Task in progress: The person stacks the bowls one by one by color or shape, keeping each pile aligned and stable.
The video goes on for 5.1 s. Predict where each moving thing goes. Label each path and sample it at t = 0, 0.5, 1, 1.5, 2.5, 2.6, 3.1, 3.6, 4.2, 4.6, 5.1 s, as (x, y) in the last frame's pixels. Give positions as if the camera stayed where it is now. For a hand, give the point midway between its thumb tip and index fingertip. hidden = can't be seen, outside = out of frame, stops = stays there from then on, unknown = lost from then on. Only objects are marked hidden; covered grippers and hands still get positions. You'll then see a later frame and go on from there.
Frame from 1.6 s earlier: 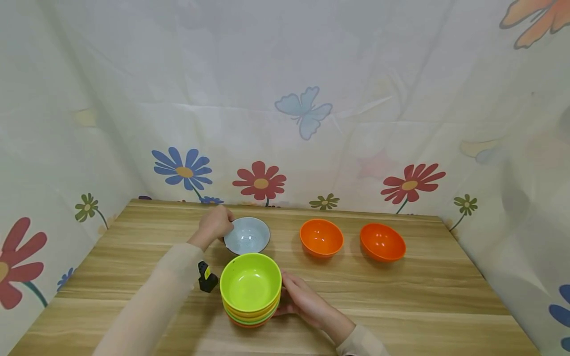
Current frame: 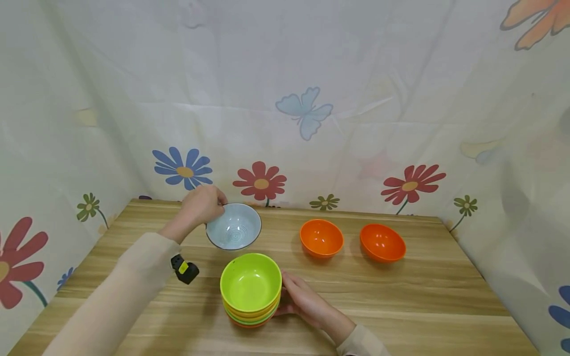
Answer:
light blue ceramic bowl: (233, 227) (239, 234) (244, 248) (247, 267) (251, 277) stops
left hand: (230, 206) (239, 208) (247, 222) (251, 237) (254, 247) (254, 246) (254, 249) (254, 250) (254, 251) (254, 246) (243, 244)

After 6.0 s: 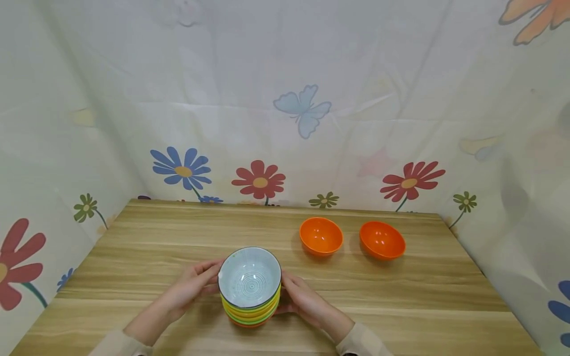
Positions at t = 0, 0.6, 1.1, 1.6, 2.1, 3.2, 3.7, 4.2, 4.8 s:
left hand: (231, 260) (235, 271) stops
right hand: (275, 270) (275, 269) (276, 271) (275, 272) (279, 270) (287, 269) (298, 255) (313, 235) (324, 224)

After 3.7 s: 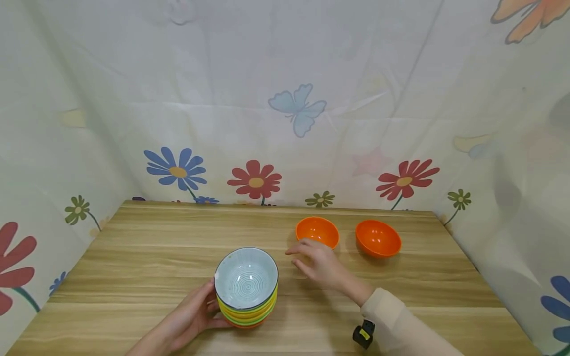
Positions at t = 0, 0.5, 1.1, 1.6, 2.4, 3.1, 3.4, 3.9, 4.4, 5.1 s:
right hand: (294, 255) (309, 235) (320, 223) (327, 218) (333, 221) stops

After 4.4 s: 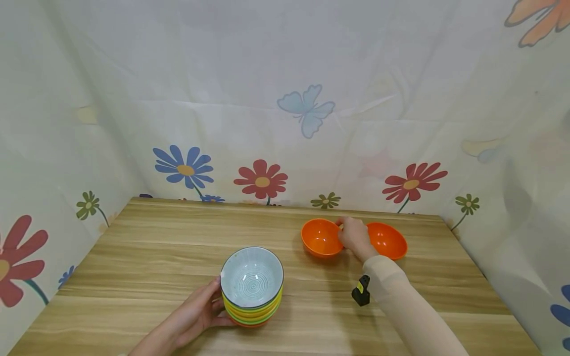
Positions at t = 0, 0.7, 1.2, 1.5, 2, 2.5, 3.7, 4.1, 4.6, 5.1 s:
orange plastic bowl: (323, 238) (322, 241) (322, 243) (319, 242) (314, 236) (306, 234) (275, 237) (262, 248) (256, 261) (252, 269)
right hand: (342, 226) (340, 225) (339, 226) (335, 223) (327, 216) (318, 212) (287, 212) (275, 219) (269, 230) (265, 237)

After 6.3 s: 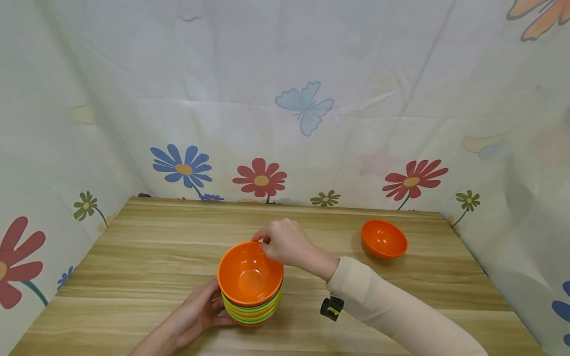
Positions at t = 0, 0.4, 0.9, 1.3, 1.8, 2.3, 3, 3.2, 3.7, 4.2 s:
right hand: (262, 240) (262, 241) (262, 241) (263, 242) (265, 236) (278, 235) (291, 235) (301, 232) (330, 225) (355, 219)

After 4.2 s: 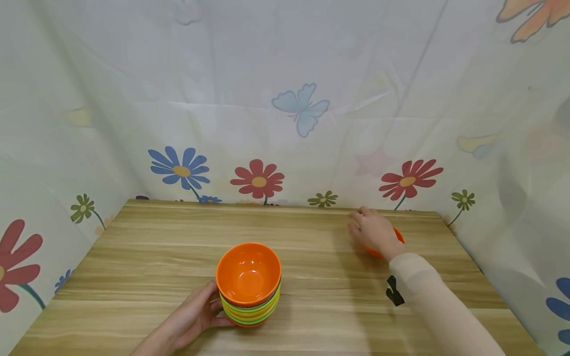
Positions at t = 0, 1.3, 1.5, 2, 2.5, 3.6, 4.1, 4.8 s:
red-orange plastic bowl: (397, 237) (397, 237) (397, 237) (379, 239) (380, 239) (378, 239) (377, 240) (369, 240)
right hand: (352, 219) (391, 226) (395, 228) (399, 233) (400, 233) (400, 234) (399, 234) (391, 231)

